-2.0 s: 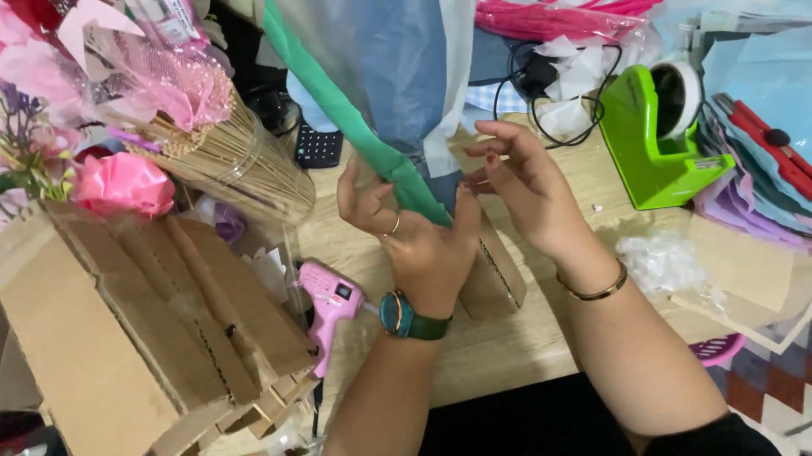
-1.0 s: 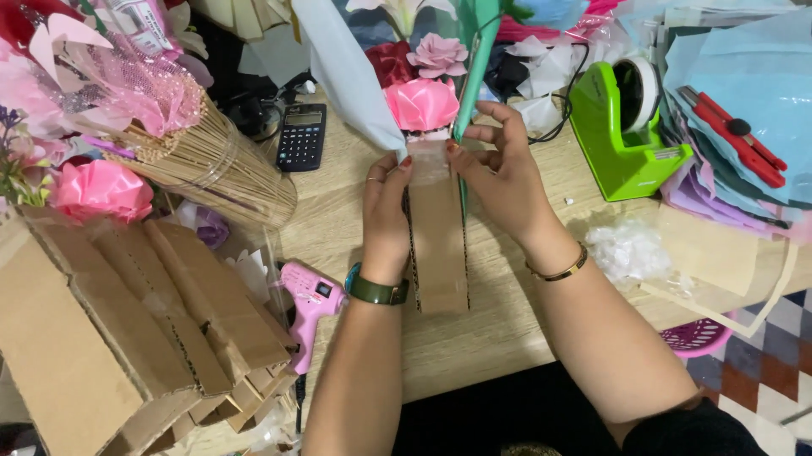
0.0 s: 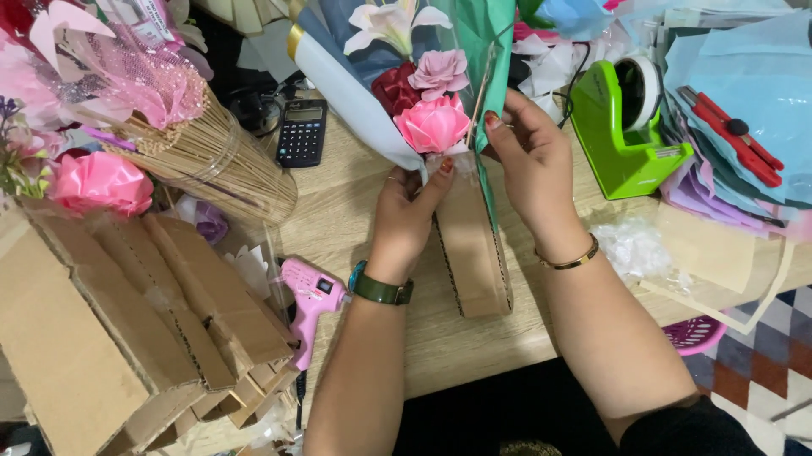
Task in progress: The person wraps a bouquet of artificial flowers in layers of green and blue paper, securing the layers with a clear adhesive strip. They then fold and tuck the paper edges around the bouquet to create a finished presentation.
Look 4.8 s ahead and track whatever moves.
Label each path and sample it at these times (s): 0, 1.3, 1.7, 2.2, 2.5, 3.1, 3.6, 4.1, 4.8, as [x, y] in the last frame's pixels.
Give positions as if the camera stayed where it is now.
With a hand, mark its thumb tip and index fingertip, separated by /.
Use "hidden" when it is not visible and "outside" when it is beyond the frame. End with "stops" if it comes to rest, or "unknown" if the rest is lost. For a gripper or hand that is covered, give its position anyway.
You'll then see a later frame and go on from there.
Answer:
flower bouquet in green and blue paper on a cardboard handle: [444, 146] [465, 140] stops
pale blue paper sheet with gold edge: [349, 101] [378, 90] [379, 90] [393, 92] [393, 94] [394, 94] [403, 92] [414, 90] [412, 93]
left hand: [452, 156]/[428, 149] [475, 192]/[431, 167] [474, 190]/[430, 167] [478, 193]/[434, 172] [474, 194]/[432, 172] [479, 194]/[436, 172] [474, 190]/[437, 169] [462, 186]/[448, 153] [459, 185]/[452, 160]
right hand: [486, 112]/[485, 84] [460, 162]/[459, 145] [457, 156]/[453, 149] [473, 160]/[464, 152] [472, 163]/[460, 158] [470, 154]/[465, 163] [479, 149]/[471, 161] [475, 149]/[470, 155] [480, 142]/[473, 148]

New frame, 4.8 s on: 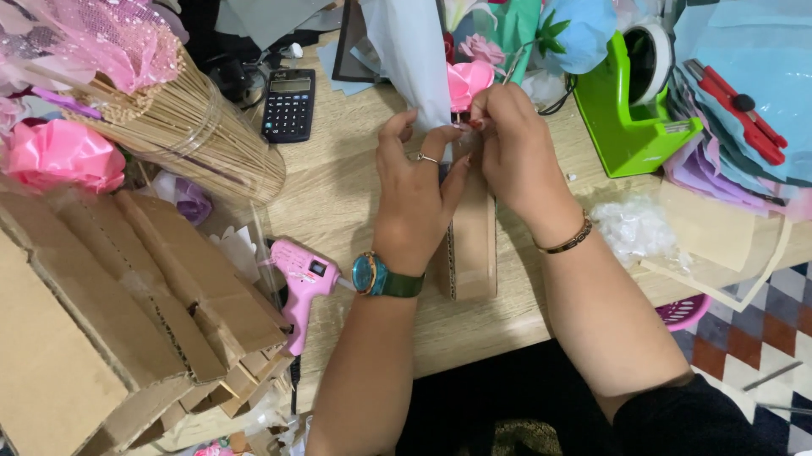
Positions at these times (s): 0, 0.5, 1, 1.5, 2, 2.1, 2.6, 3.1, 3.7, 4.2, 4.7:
flower bouquet in green and blue paper on a cardboard handle: [469, 114] [462, 116] [460, 112] [463, 113] [461, 110] [462, 111] [455, 120] [436, 133] [437, 123] [432, 126] [430, 127]
pale blue paper sheet with gold edge: [412, 57] [402, 57] [398, 51] [405, 45] [400, 47] [402, 48] [394, 55] [369, 70] [341, 69] [349, 60] [362, 68]
left hand: [461, 159]/[454, 132] [448, 159]/[449, 131] [441, 152]/[443, 123] [442, 152]/[445, 126] [437, 151]/[444, 122] [436, 153]/[445, 122] [435, 161]/[456, 134] [423, 172]/[425, 164] [431, 146]/[386, 140] [388, 138]/[367, 138] [384, 138]/[342, 124]
right hand: [483, 113]/[476, 120] [495, 121]/[479, 126] [484, 122]/[457, 116] [496, 124]/[472, 123] [507, 115]/[481, 115] [504, 112]/[482, 114] [481, 113]/[471, 120] [471, 118]/[457, 126] [499, 95]/[513, 74] [434, 167]/[471, 107] [429, 164]/[435, 119]

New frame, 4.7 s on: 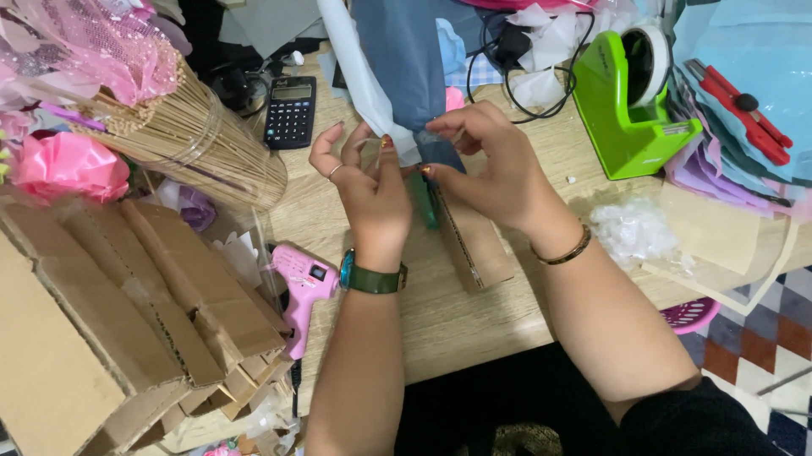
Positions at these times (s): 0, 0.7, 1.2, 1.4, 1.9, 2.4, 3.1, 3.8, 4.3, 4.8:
flower bouquet in green and blue paper on a cardboard handle: [425, 133] [427, 141] [438, 143] [443, 142] [389, 131] [369, 138] [347, 134] stops
pale blue paper sheet with gold edge: [358, 76] [425, 48] [385, 63] [371, 72] [357, 66] [368, 108] [399, 33] [442, 82] [431, 112] [416, 61]
left hand: [381, 145]/[338, 131] [445, 165]/[409, 130] [454, 170]/[421, 135] [457, 166]/[427, 136] [425, 156]/[414, 131] [389, 151]/[394, 148] [434, 145]/[388, 131] [428, 149]/[433, 144] [423, 148]/[403, 118] [402, 154]/[379, 99]
right hand: [425, 169]/[430, 125] [453, 151]/[438, 128] [462, 131]/[450, 127] [475, 121]/[462, 125] [455, 121]/[444, 128] [468, 127]/[459, 127] [467, 116]/[459, 104] [466, 118]/[442, 111] [485, 122]/[459, 96] [496, 90]/[531, 62]

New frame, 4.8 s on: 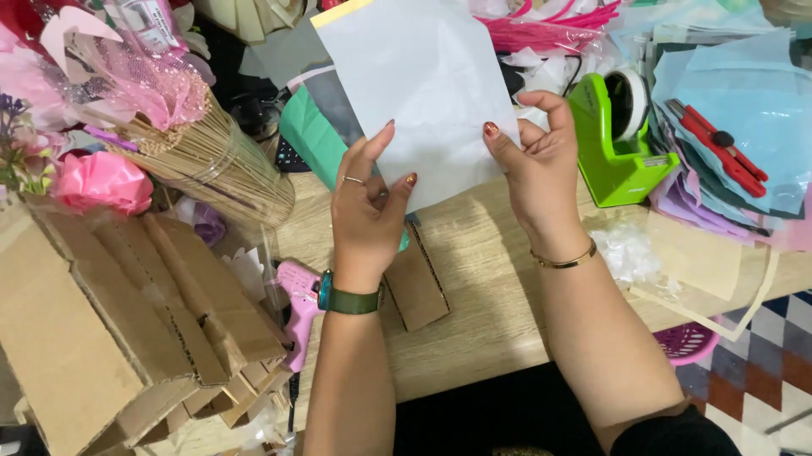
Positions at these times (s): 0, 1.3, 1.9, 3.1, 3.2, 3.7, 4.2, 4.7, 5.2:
pale blue paper sheet with gold edge: [419, 99] [465, 184] [471, 204] [476, 306] [479, 305] [495, 264] [504, 216] [528, 220] [571, 227]
left hand: [404, 180]/[385, 131] [423, 192]/[405, 156] [440, 195]/[438, 178] [477, 279]/[488, 255] [471, 281]/[484, 260] [465, 243]/[473, 221] [463, 210]/[461, 157] [506, 280]/[529, 230] [506, 250]/[481, 249]
right hand: [491, 125]/[523, 101] [474, 162]/[486, 134] [440, 183]/[438, 181] [543, 221]/[533, 223] [574, 213]/[565, 211] [611, 256]/[609, 242] [645, 253]/[652, 240] [551, 233]/[534, 226] [658, 242]/[635, 230]

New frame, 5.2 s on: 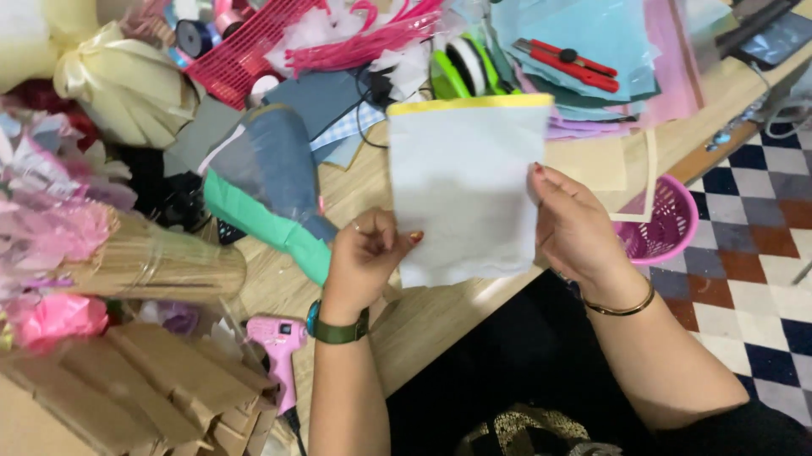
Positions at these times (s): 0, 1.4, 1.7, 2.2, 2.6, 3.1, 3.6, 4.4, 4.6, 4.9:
flower bouquet in green and blue paper on a cardboard handle: [282, 209] [282, 209] [282, 209] [274, 213] [300, 215] [326, 198] [323, 204] [310, 198] stops
pale blue paper sheet with gold edge: [467, 190] [579, 57] [593, 33] stops
red utility knife: [568, 63] outside [566, 63] stops
left hand: [414, 235]/[389, 243] [543, 82]/[516, 28] [518, 33]/[515, 45] [340, 167]/[322, 175] [292, 231]/[274, 243] [311, 208]/[294, 209] [255, 207]/[245, 210] [338, 219]/[347, 189] [356, 233]/[376, 192] [479, 253]/[453, 214]
right hand: [535, 173]/[516, 170] [644, 35]/outside [580, 99]/[592, 69] [403, 170]/[391, 154] [319, 263]/[331, 219] [354, 250]/[348, 187] [364, 235]/[350, 199] [360, 189]/[353, 175] [394, 178]/[387, 174] [518, 155]/[516, 150]

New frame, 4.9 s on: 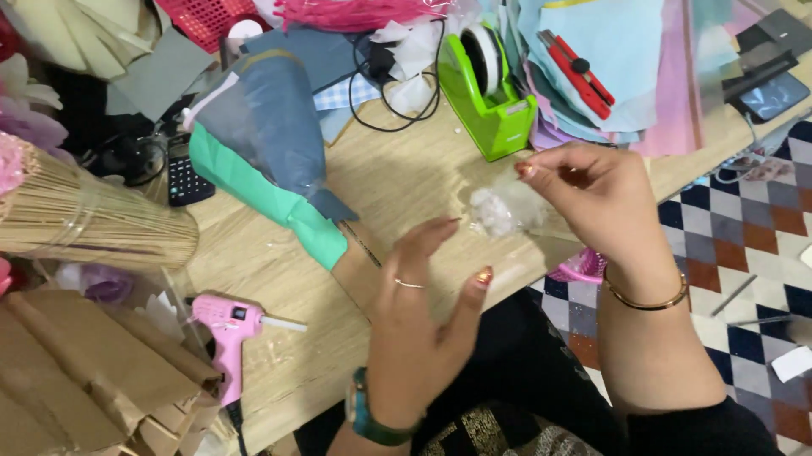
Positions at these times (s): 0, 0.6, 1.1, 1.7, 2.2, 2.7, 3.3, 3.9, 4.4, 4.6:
flower bouquet in green and blue paper on a cardboard handle: [282, 171] [282, 171] [282, 171] [279, 170] [299, 168] [318, 161] [317, 167] [317, 173] [323, 175] [320, 182]
left hand: [479, 276]/[455, 227] [534, 248]/[503, 211] [510, 229]/[487, 204] [293, 190]/[265, 169] [323, 211]/[270, 187] [305, 198]/[258, 187] [306, 199]/[277, 200] [330, 207]/[298, 173] [345, 210]/[319, 181] [347, 203]/[324, 182]
right hand: [524, 170]/[521, 164] [530, 191]/[533, 186] [520, 188]/[521, 186] [551, 159]/[549, 125] [329, 188]/[311, 168] [333, 192]/[332, 149] [321, 197]/[313, 164] [339, 186]/[332, 181] [344, 196]/[344, 194] [347, 202]/[342, 203]

